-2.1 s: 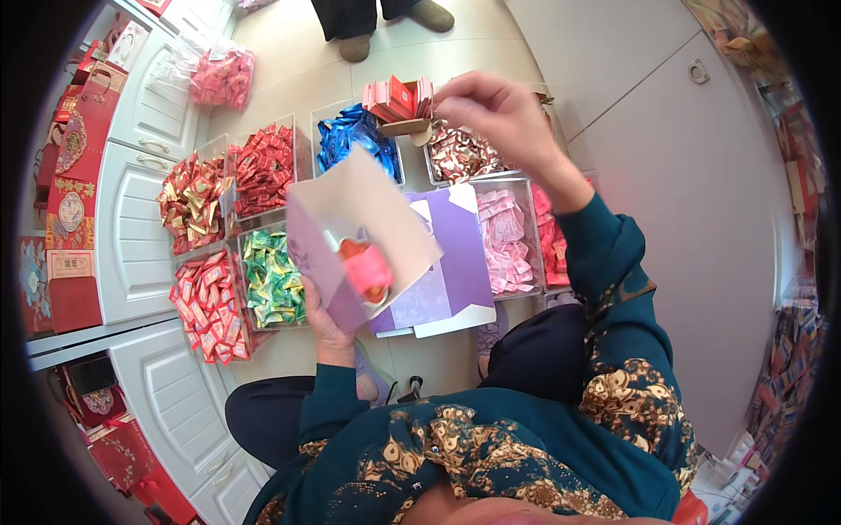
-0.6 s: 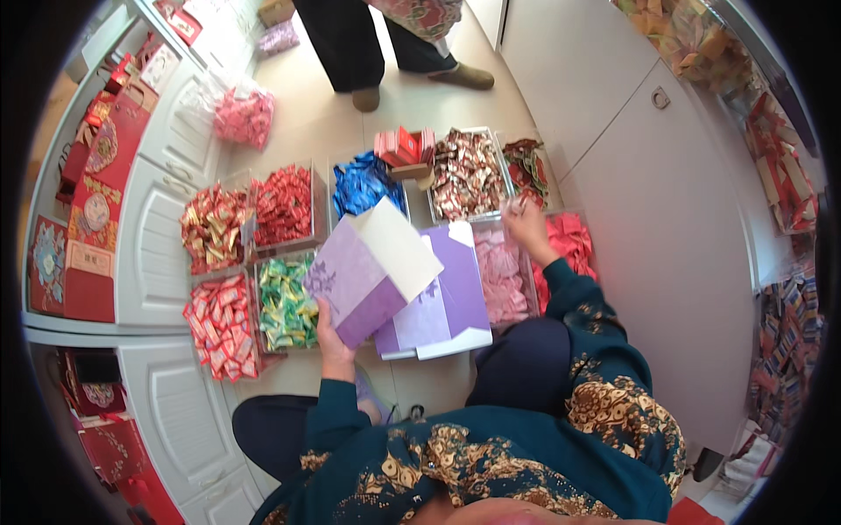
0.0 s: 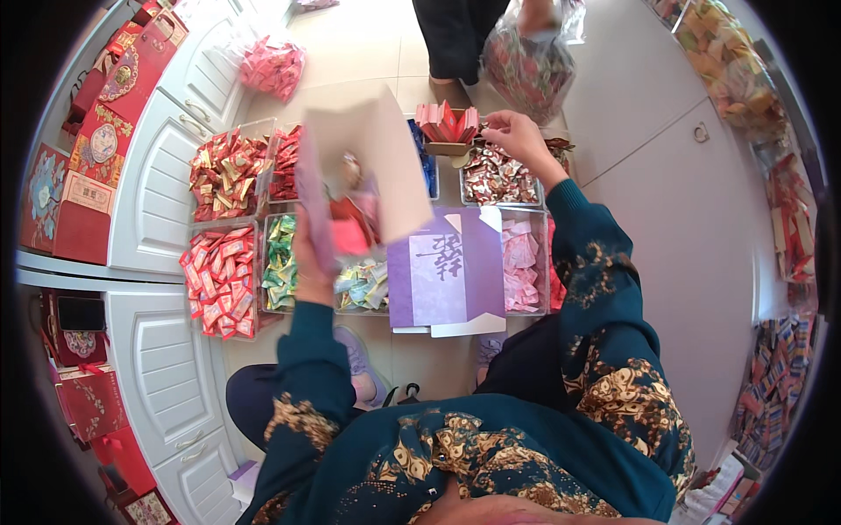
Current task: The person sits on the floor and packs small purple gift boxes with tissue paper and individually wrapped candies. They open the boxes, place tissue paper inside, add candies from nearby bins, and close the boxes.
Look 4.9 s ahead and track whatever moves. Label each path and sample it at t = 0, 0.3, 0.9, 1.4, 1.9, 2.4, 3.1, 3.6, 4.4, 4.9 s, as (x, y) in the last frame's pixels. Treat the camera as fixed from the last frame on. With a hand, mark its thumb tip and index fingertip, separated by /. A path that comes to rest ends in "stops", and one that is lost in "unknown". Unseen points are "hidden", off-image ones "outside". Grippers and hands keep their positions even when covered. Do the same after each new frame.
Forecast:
open purple gift box: (357, 181) (277, 140) (298, 229) (314, 230) (316, 235) (305, 233) (249, 242) (234, 264) (227, 273) (227, 269)
flat red packet: hidden (455, 125) (466, 119) (434, 106) (319, 214) (331, 236) (248, 247) (230, 271) (224, 278) (223, 280)
handful of blue, yellow and green candies: hidden hidden hidden hidden hidden hidden (372, 201) (368, 253) (349, 224) (335, 253)
left hand: (300, 206)/(324, 193) (217, 159)/(240, 151) (253, 244)/(271, 236) (267, 249)/(287, 237) (271, 253)/(293, 240) (261, 260)/(281, 246) (223, 278)/(235, 260) (213, 303)/(222, 282) (208, 310)/(217, 289) (208, 313)/(218, 290)
right hand: (481, 131)/(486, 121) (450, 121)/(460, 93) (460, 102)/(468, 82) (445, 99)/(447, 83) (317, 207)/(317, 195) (324, 166)/(325, 143) (375, 207)/(372, 207) (372, 265)/(369, 251) (354, 243)/(350, 225) (347, 256)/(336, 254)

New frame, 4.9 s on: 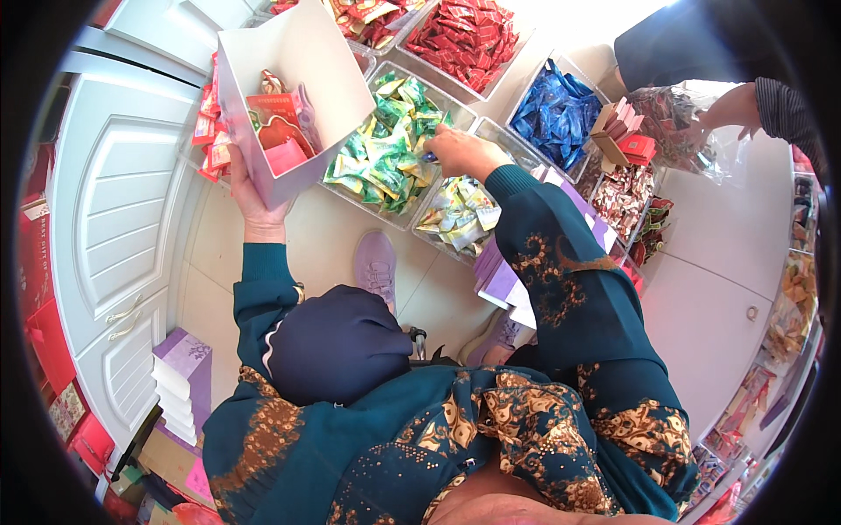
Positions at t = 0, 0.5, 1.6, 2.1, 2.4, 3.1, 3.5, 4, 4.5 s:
open purple gift box: (292, 98) (360, 119) (410, 90) (577, 255) (572, 304) (567, 308) (522, 262) (443, 294) (151, 448)
handful of blue, yellow and green candies: (431, 152) (471, 63) hidden hidden hidden hidden hidden hidden hidden
handful of gold and red candies: hidden hidden hidden hidden (363, 4) (249, 89) (222, 77) (470, 314) hidden
left hand: (227, 151)/(258, 122) (283, 141)/(297, 123) (323, 102)/(360, 94) (462, 82)/(454, 86) (380, 27)/(389, 9) (268, 96)/(251, 84) (225, 72)/(233, 68) (319, 439)/(384, 463) (137, 456)/(128, 444)
right hand: (446, 166)/(430, 154) (453, 65)/(465, 36) (573, 62)/(562, 38) (599, 222)/(546, 163) (562, 230)/(539, 198) (560, 235)/(540, 208) (569, 279)/(538, 227) (533, 299)/(465, 263) (443, 354)/(396, 299)

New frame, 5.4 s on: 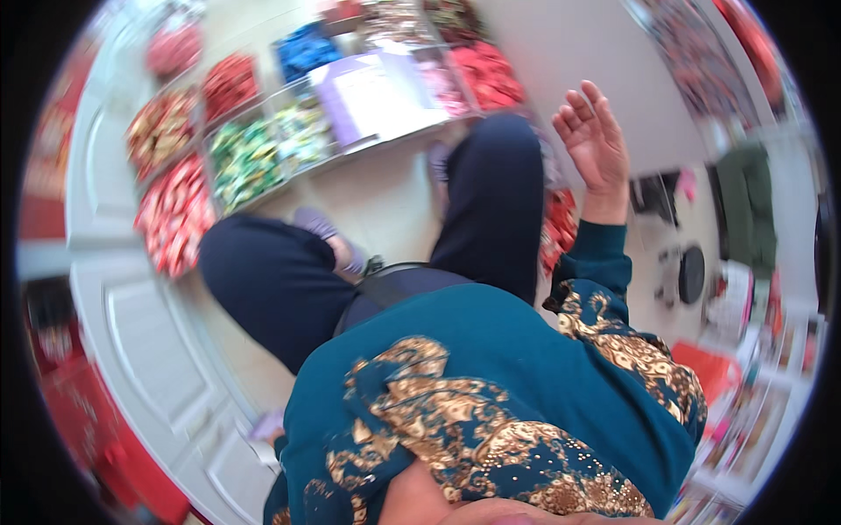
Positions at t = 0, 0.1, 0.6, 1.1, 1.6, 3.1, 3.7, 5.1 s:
clear bin of dark red snack packets: (559, 226) (559, 226) (545, 232) (535, 253) (588, 153) (211, 310) (197, 306) (197, 306)
left hand: (262, 409)/(245, 414) (250, 405)/(233, 410) (180, 331)/(161, 336) (160, 213)/(152, 199) (426, 119)/(418, 85) (240, 331)/(244, 326) (253, 302)/(257, 297) (345, 129)/(331, 131)
right hand: (604, 104)/(584, 87) (618, 145)/(607, 136) (546, 267)/(545, 268) (528, 297)/(530, 289) (590, 223)/(594, 205) (345, 106)/(338, 101) (350, 111)/(342, 109) (407, 87)/(425, 95)

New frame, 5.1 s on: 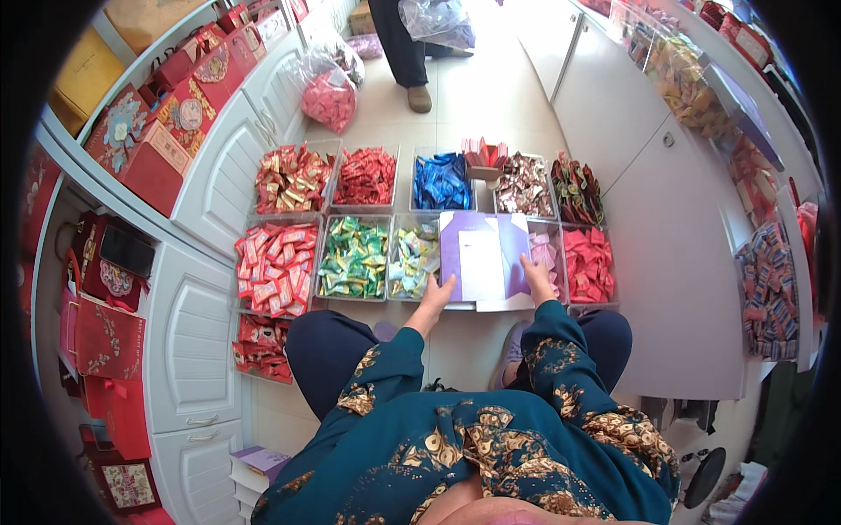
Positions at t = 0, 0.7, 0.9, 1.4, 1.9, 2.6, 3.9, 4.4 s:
flat unfolded purple box: (484, 260) (484, 261) (486, 258) (495, 252) (485, 269) (589, 279) stops
large clear plastic bag of lilac packets: (436, 22) (436, 22) (436, 22) (436, 22) (436, 22) (571, 183) (608, 273) (576, 294)
left hand: (454, 277)/(441, 269) (447, 264)/(438, 260) (447, 264)/(432, 247) (460, 265)/(435, 242) (429, 266)/(416, 241) (557, 239)/(536, 216) (590, 329)/(589, 315) (573, 225)/(553, 195)
right hand: (520, 254)/(533, 264) (500, 270)/(511, 267) (499, 265)/(524, 259) (511, 252)/(524, 245) (609, 226)/(632, 207) (619, 224)/(614, 222) (613, 351)/(620, 346) (596, 365)/(603, 363)

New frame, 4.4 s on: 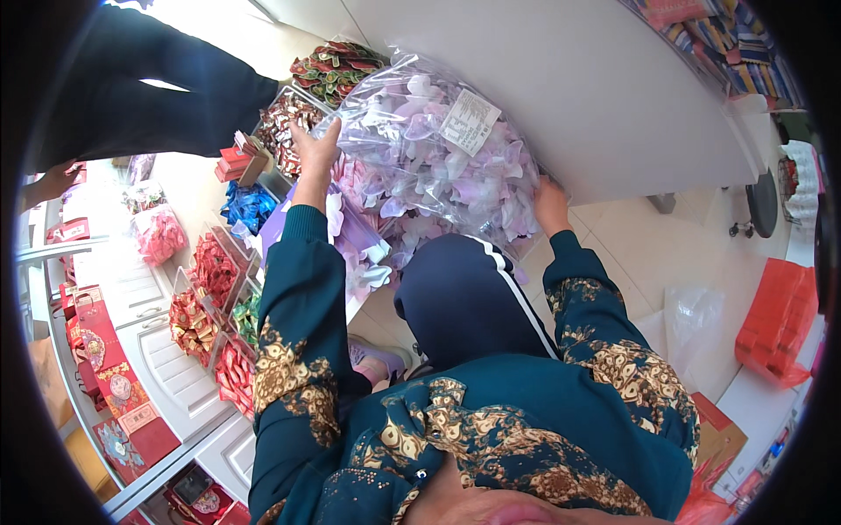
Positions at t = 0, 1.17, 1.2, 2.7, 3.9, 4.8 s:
large clear plastic bag of lilac packets: (440, 151) (535, 160) (529, 153) (608, 170) (571, 229) (613, 249)
left hand: (341, 122)/(301, 121) (678, 154)/(659, 118) (680, 131)/(653, 109) (477, 162)/(441, 93) (493, 153)/(474, 115) (510, 156)/(493, 121)
right hand: (534, 192)/(539, 182) (504, 210)/(555, 183) (505, 210)/(556, 184) (593, 211)/(585, 210) (587, 236)/(591, 221) (613, 211)/(610, 199)

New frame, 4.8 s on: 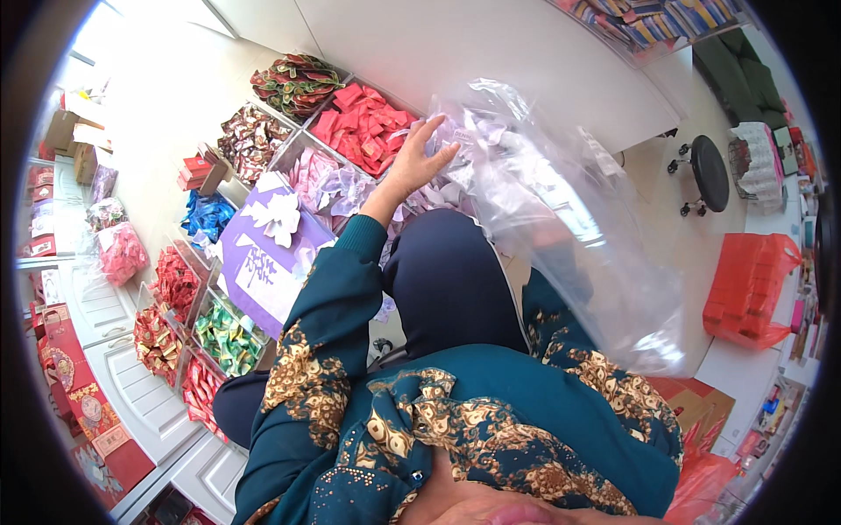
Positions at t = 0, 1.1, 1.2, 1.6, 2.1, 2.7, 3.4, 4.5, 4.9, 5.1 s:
large clear plastic bag of lilac packets: (559, 217) (660, 318) (657, 334) (600, 259) stops
handful of white and lilac butterfly packets: (275, 215) (275, 215) (275, 215) (275, 215) (280, 212) (258, 234) (318, 262) (468, 122) (471, 116) (460, 125)
left hand: (456, 149)/(439, 119) (241, 200)/(253, 184) (204, 241)/(212, 228) (217, 268)/(213, 263) (291, 217)/(245, 207) (271, 239)/(270, 231) (329, 276)/(313, 260) (347, 230)/(280, 181) (277, 290)/(271, 273) (286, 291)/(281, 274)
right hand: (561, 196)/(557, 186) (636, 263)/(637, 264) (630, 271)/(634, 272) (640, 254)/(637, 254) (668, 227)/(666, 225) (571, 214)/(572, 207) (530, 238)/(530, 232) (478, 110)/(482, 89) (476, 120)/(479, 93) (475, 128)/(472, 105)

